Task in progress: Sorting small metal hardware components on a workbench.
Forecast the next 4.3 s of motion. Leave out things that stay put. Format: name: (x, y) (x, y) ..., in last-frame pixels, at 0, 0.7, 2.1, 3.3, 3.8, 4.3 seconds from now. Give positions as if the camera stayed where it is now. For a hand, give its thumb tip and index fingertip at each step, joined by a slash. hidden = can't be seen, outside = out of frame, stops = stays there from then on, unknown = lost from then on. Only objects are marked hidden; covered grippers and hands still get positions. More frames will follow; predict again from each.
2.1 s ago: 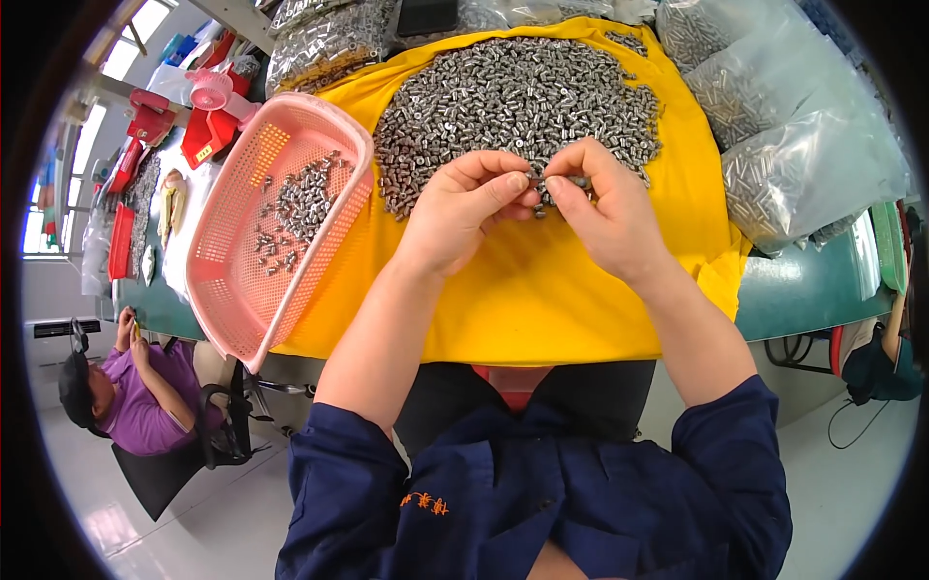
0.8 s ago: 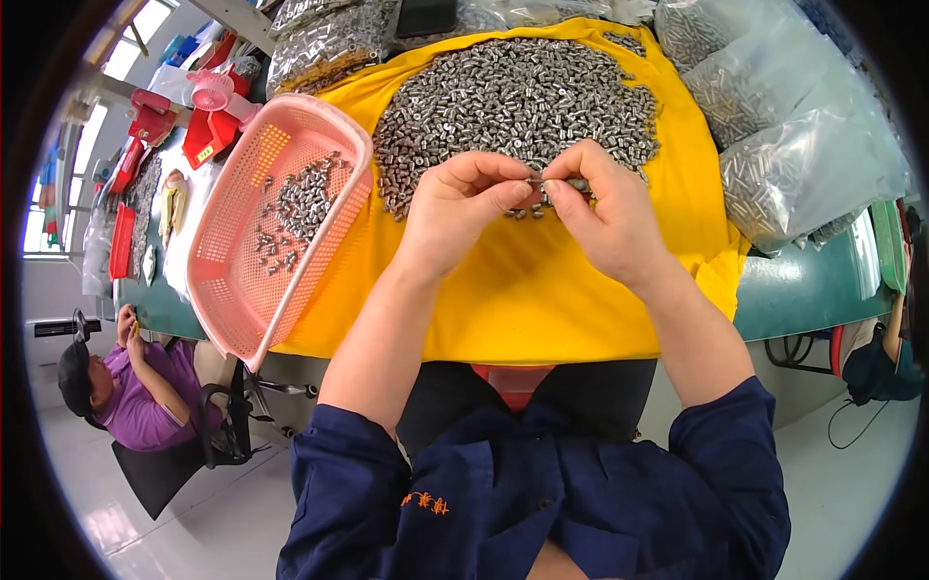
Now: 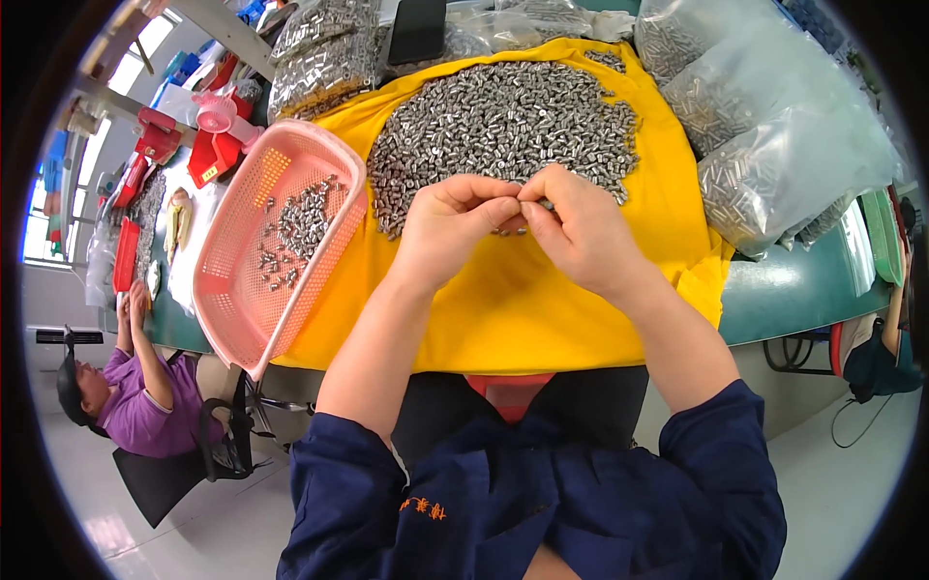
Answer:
thin metal pin: (520, 200) hidden (492, 180) (513, 191) (509, 198) (513, 187)
small metal cylinder: hidden hidden (459, 209) (505, 192) (509, 201) (493, 184)
left hand: (510, 201)/(515, 188) (472, 19)/(473, 14) (461, 215)/(452, 208) (494, 192)/(504, 180) (493, 204)/(503, 192) (478, 187)/(489, 176)
right hand: (534, 205)/(537, 204) (636, 155)/(639, 150) (508, 185)/(507, 175) (527, 195)/(531, 190) (522, 200)/(527, 197) (526, 191)/(529, 185)

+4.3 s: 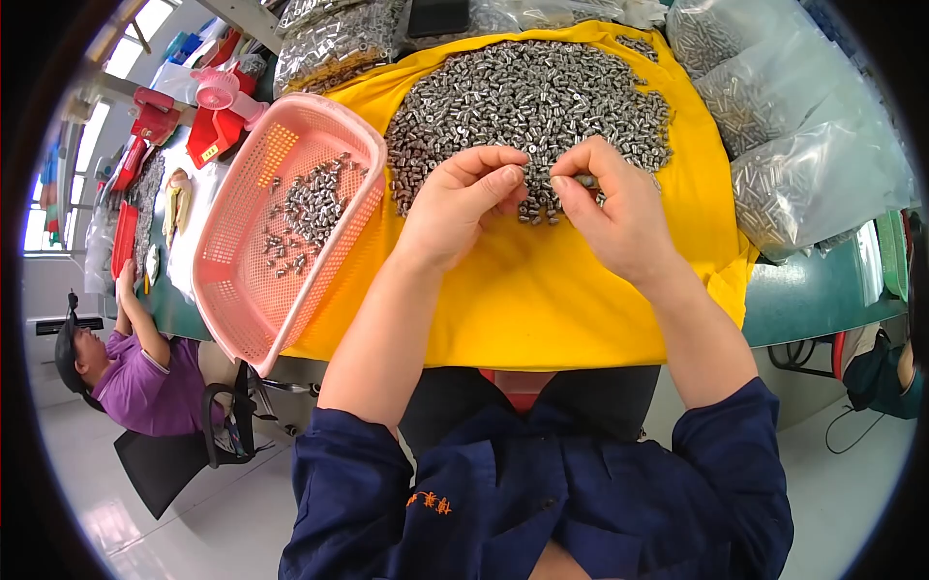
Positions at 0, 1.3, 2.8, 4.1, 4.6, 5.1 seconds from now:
thin metal pin: (549, 175) (580, 139) (545, 185) stops
left hand: (508, 173)/(521, 161) (309, 193)/(300, 175) (531, 186)/(537, 176) stops
right hand: (563, 181)/(566, 174) (586, 145)/(590, 146) (557, 189)/(565, 186) (559, 189)/(563, 186) (553, 193)/(561, 186) (551, 191)/(558, 185)

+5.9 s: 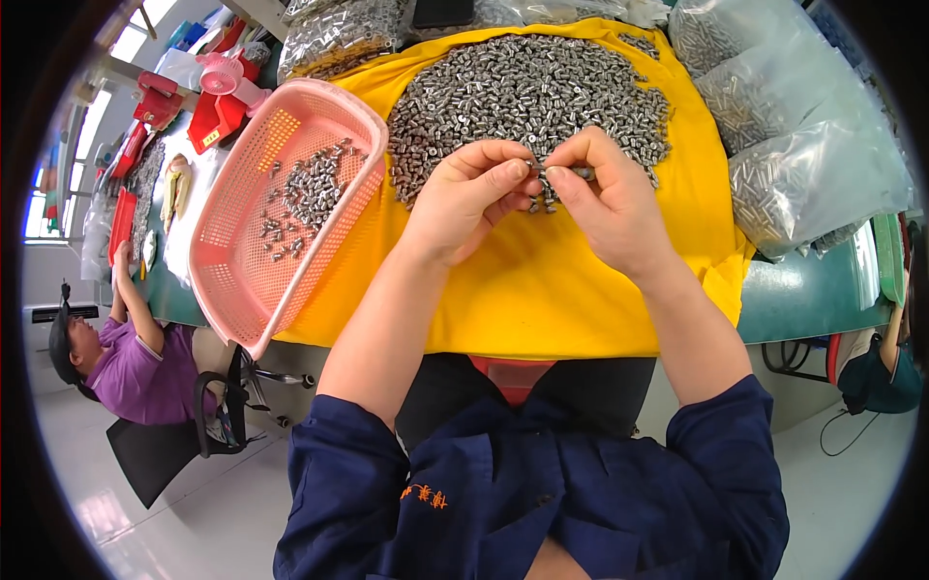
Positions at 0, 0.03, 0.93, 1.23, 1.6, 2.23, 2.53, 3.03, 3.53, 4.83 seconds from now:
thin metal pin: (541, 168) (541, 168) (538, 172) (591, 126) (576, 132) (550, 159) (548, 165) (539, 177) (542, 166) (585, 126)
small metal cylinder: hidden hidden hidden hidden (497, 194) (537, 162) (539, 166) (535, 166) (530, 166) hidden
left hand: (511, 163)/(521, 152) (512, 163)/(522, 152) (524, 174)/(527, 160) (347, 150)/(343, 131) (470, 193)/(475, 179) (525, 168)/(531, 155) (527, 169)/(535, 155) (530, 178)/(532, 166) (514, 166)/(526, 154) (281, 171)/(282, 163)
right hand: (558, 171)/(558, 166) (557, 172)/(558, 166) (552, 179)/(552, 173) (595, 131)/(595, 131) (584, 136)/(586, 137) (564, 161)/(565, 157) (563, 167)/(563, 163) (550, 182)/(556, 179) (557, 169)/(557, 165) (592, 133)/(593, 136)

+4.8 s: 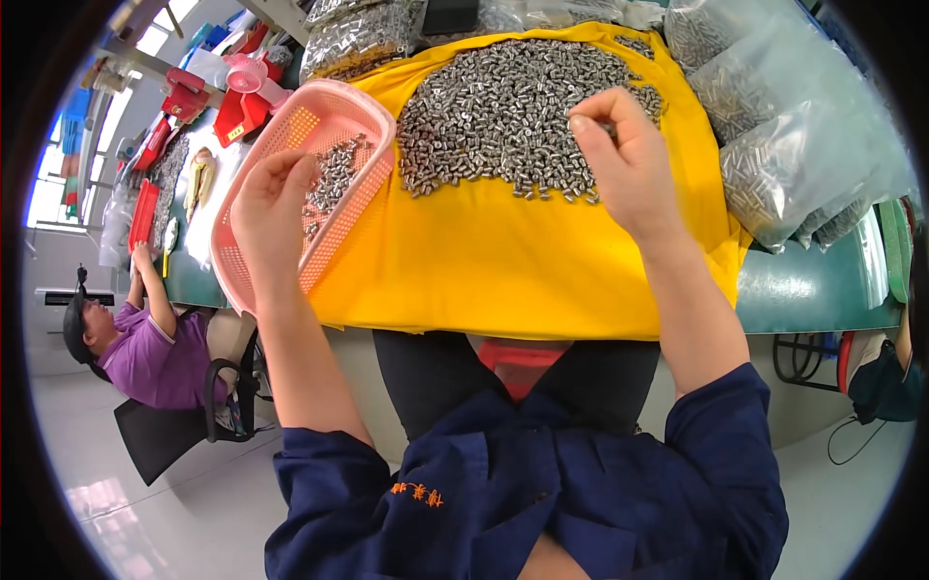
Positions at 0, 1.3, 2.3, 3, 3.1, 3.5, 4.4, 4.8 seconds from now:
thin metal pin: (569, 116) (539, 157) (536, 155) (533, 158) (533, 160) (549, 137) (550, 133) (536, 153)
small metal cylinder: hidden hidden hidden hidden hidden hidden (498, 181) (518, 158)
left hand: (302, 158)/(303, 152) (518, 164)/(526, 151) (516, 162)/(526, 153) (508, 157)/(520, 148) (513, 157)/(522, 149) (483, 145)/(485, 135) (487, 186)/(484, 176) (506, 155)/(515, 141)
right hand: (575, 122)/(577, 125) (553, 157)/(553, 154) (551, 158)/(553, 156) (551, 161)/(549, 156) (546, 166)/(551, 162) (559, 139)/(560, 140) (558, 141)/(559, 136) (549, 155)/(550, 152)

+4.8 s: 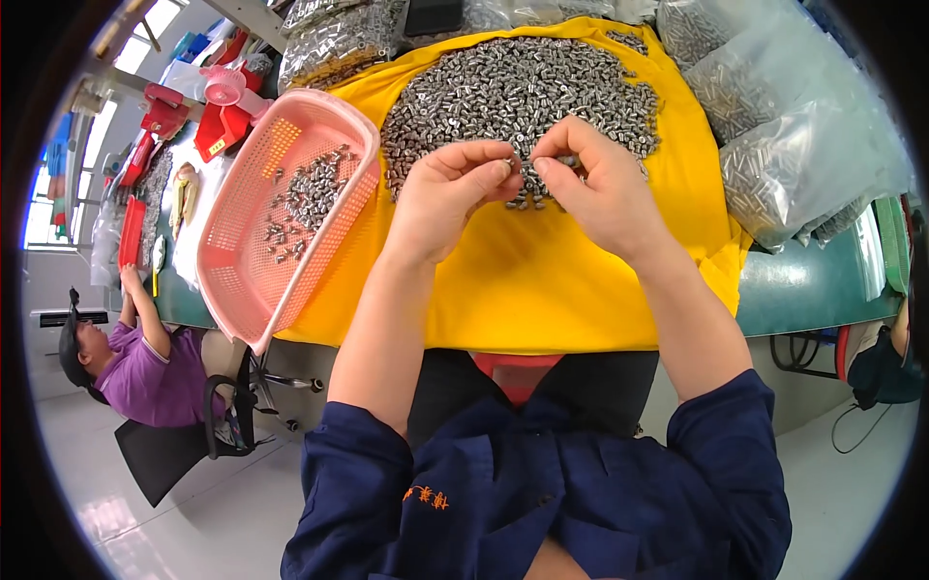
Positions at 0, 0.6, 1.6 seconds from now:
left hand: (498, 162)/(508, 146) (512, 177)/(519, 163) (500, 163)/(510, 154)

